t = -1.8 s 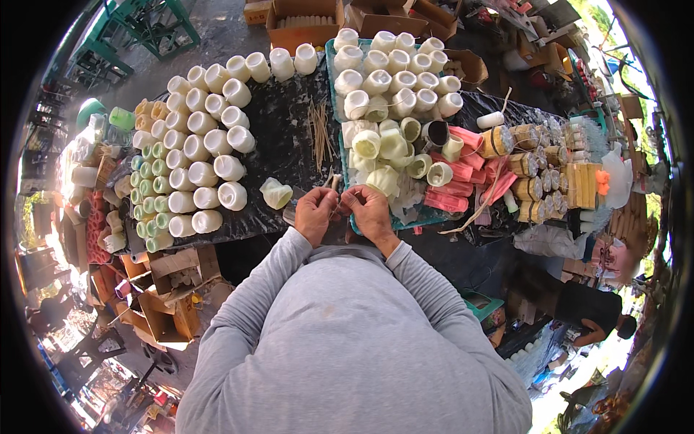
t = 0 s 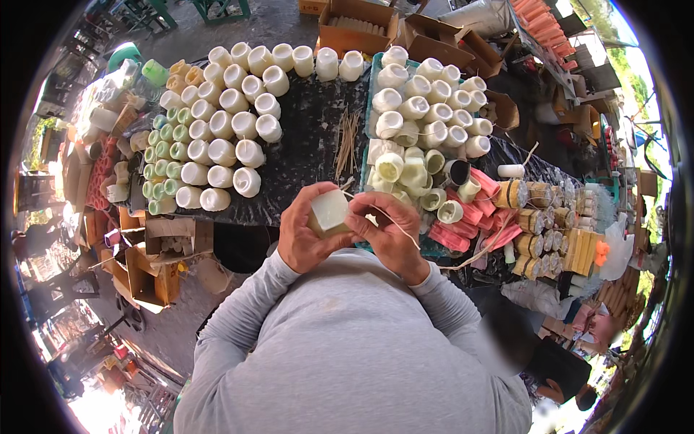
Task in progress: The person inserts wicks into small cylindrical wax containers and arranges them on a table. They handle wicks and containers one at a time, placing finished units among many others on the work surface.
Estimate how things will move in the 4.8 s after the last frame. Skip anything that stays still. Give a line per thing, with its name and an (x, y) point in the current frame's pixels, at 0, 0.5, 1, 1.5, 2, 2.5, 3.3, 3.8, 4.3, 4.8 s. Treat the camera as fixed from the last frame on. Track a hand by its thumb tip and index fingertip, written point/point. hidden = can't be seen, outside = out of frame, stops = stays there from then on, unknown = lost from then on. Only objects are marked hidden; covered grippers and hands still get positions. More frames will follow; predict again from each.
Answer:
pale yellow-green flexible cup mold: (330, 212) (337, 250) (339, 230) (340, 230) (341, 228) (343, 228) (348, 237) (348, 233) (313, 191) (318, 185)
single white wick: (393, 221) (409, 261) (405, 256) (402, 259) (398, 258) (401, 247) (390, 257) (382, 260) (298, 162) (304, 157)
left hand: (343, 221)/(331, 191) (347, 247)/(342, 220) (346, 233)/(341, 209) (343, 232)/(341, 210) (346, 230)/(341, 206) (348, 230)/(343, 204) (348, 237)/(350, 212) (349, 237)/(348, 210) (298, 172)/(321, 175) (297, 169)/(320, 164)
right hand: (352, 216)/(354, 199) (373, 253)/(376, 247) (367, 243)/(374, 235) (361, 241)/(368, 232) (360, 236)/(364, 231) (358, 234)/(361, 227) (362, 241)/(360, 237) (361, 241)/(360, 234) (356, 209)/(362, 192) (327, 198)/(322, 189)

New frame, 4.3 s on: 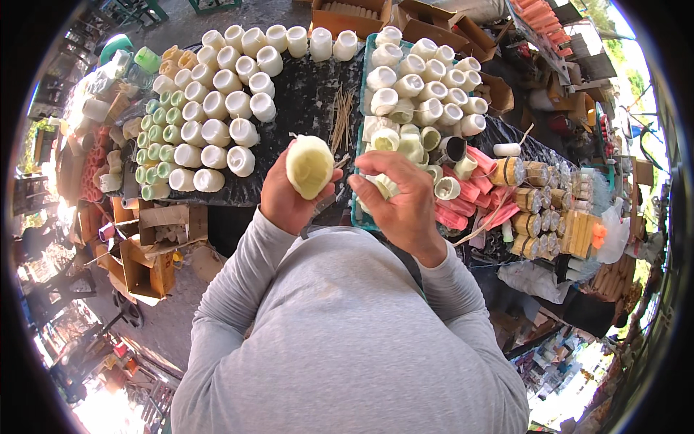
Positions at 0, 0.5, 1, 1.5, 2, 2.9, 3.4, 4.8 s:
pale yellow-green flexible cup mold: (309, 166) (315, 161) (319, 158) (327, 161) (340, 176) (328, 156) (297, 79) (295, 76)
small bundle of white wicks: (340, 163) (340, 163) (340, 163) (340, 163) (340, 163) (340, 163) (340, 163) (334, 187)
single white wick: (294, 136) (300, 130) (292, 130) (283, 130) (317, 148) (343, 161) hidden hidden
left hand: (294, 146)/(317, 149) (293, 143)/(316, 138) (300, 148)/(320, 139) (309, 151)/(313, 142) (327, 164)/(325, 151) (307, 161)/(314, 156) (300, 151)/(298, 146) (333, 179)/(332, 183)
right hand: (354, 178)/(360, 160) (324, 170)/(319, 160) (326, 168)/(327, 159) (326, 176)/(327, 149) (371, 197)/(357, 189) (322, 175)/(332, 149) (300, 94)/(308, 73) (363, 175)/(368, 172)

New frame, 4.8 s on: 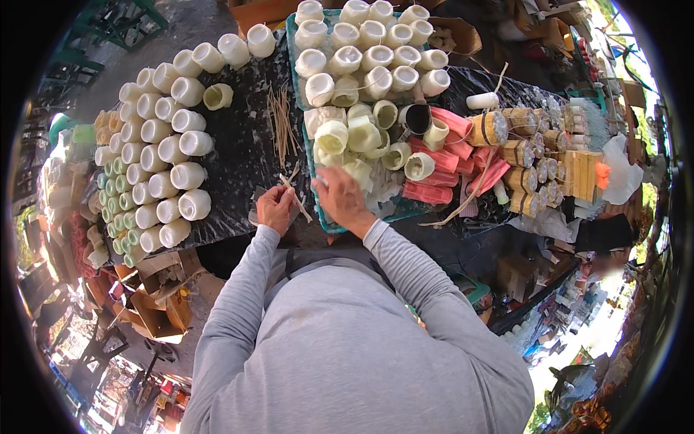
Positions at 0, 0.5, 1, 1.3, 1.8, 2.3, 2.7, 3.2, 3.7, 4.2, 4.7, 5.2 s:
pale yellow-green flexible cup mold: (332, 168) (325, 155) (255, 208) (265, 205) (243, 170) (243, 170) (243, 170) (243, 170) (243, 170) (243, 170) (243, 170) (264, 160)
small bundle of white wicks: (295, 197) (289, 192) (283, 186) (283, 186) (273, 188) (269, 193) (273, 197) (281, 196) (279, 193) (276, 189) stops
single white wick: hidden hidden hidden hidden hidden hidden hidden (264, 196) (261, 209) (262, 206) (276, 181) (276, 191)
left hand: (292, 189)/(293, 192) (298, 175)/(305, 162) (265, 211)/(247, 204) (279, 209)/(253, 191) (272, 200)/(279, 197) (266, 202)/(276, 201) (267, 209)/(276, 206) (244, 187)/(248, 188) (245, 192)/(247, 190) (264, 210)/(265, 205) (268, 209)/(267, 207) (272, 156)/(251, 157)
right hand: (317, 180)/(321, 176) (343, 149)/(339, 139) (302, 201)/(306, 200) (297, 185)/(305, 186) (276, 220)/(276, 219) (274, 191)/(271, 190) (277, 197)/(271, 197) (294, 189)/(288, 187) (262, 194)/(260, 183) (263, 201)/(264, 199) (280, 182)/(276, 179) (313, 182)/(308, 178)

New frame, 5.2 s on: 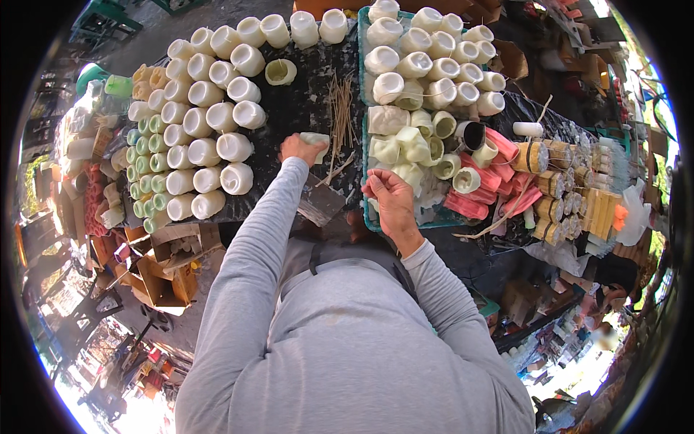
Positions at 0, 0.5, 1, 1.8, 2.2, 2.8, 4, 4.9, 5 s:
pale yellow-green flexible cup mold: (316, 145) (322, 184) (315, 237) (293, 250) (290, 250) (291, 251) (290, 257) (269, 219) (275, 219)
single white wick: (339, 180) (343, 192) (348, 208) (312, 248) (309, 244) hidden (335, 218) (293, 159) (327, 169)
left hand: (322, 144)/(300, 140) (313, 175)/(320, 170) (345, 271)/(325, 192) (309, 250)/(305, 230) (302, 247)/(301, 228) (310, 246)/(299, 226) (310, 250)/(291, 225) (239, 186)/(277, 179) (244, 195)/(281, 183)
right hand: (371, 177)/(366, 173) (328, 205)/(337, 170) (331, 248)/(322, 206) (333, 251)/(321, 243) (328, 248)/(320, 240) (323, 249)/(322, 246) (322, 251)/(314, 249) (284, 226)/(282, 213) (292, 219)/(291, 204)

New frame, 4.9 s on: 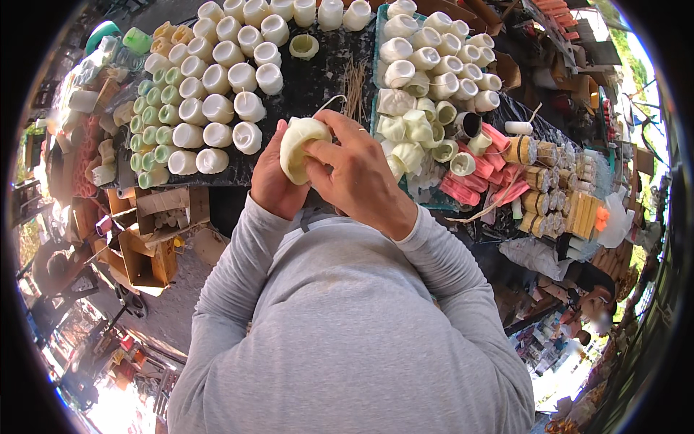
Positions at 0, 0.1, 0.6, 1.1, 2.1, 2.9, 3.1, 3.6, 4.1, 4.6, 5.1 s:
pale yellow-green flexible cup mold: (303, 148) (313, 143) (305, 156) (298, 156) (300, 157) (355, 182) (371, 189) (406, 189) (358, 133) (309, 89) (302, 78)
single white wick: (330, 101) (363, 111) hidden hidden hidden (322, 176) (328, 181) (434, 196) hidden hidden hidden
left hand: (266, 124)/(306, 122) (273, 131)/(310, 126) (291, 158)/(310, 143) (289, 158)/(304, 135) (301, 160)/(310, 145) (335, 192)/(330, 145) (353, 206)/(346, 154) (386, 205)/(372, 156) (327, 151)/(327, 131) (314, 103)/(309, 96) (307, 100)/(288, 96)
right hand: (313, 160)/(314, 146) (322, 154)/(323, 140) (327, 158)/(317, 142) (318, 158)/(312, 143) (319, 168)/(323, 156) (385, 188)/(360, 161) (402, 191)/(376, 159) (435, 192)/(432, 191) (355, 178)/(357, 125) (311, 107)/(317, 81) (314, 83)/(322, 73)

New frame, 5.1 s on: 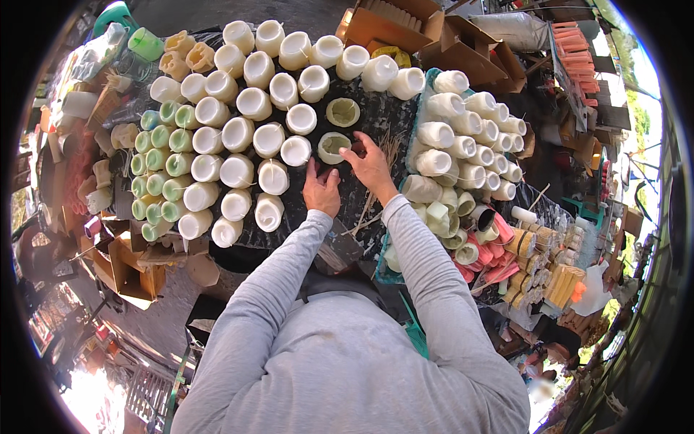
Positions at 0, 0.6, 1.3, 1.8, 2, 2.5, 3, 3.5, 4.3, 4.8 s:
small bundle of white wicks: (363, 226) (363, 226) (363, 226) (363, 226) (363, 226) (363, 226) (363, 226) (372, 221) (408, 250) (392, 243)
thin wooden stick: hidden hidden hidden hidden (353, 204) (373, 211) (370, 154) hidden hidden hidden
left hand: (334, 169)/(312, 156) (339, 174)/(325, 161) (333, 181)/(324, 162) (350, 224)/(344, 220) (340, 223)/(334, 222) (374, 227)/(369, 225) (368, 185)/(354, 181) (353, 230)/(343, 227) (381, 249)/(382, 246) (370, 236)/(370, 236)
right hand: (345, 153)/(353, 138) (345, 139)/(345, 132) (362, 145)/(360, 137) (367, 215)/(369, 216) (359, 204)/(364, 209) (371, 233)/(369, 237) (363, 241)/(362, 239) (363, 225)/(359, 229) (396, 248)/(387, 249) (385, 253)/(382, 253)

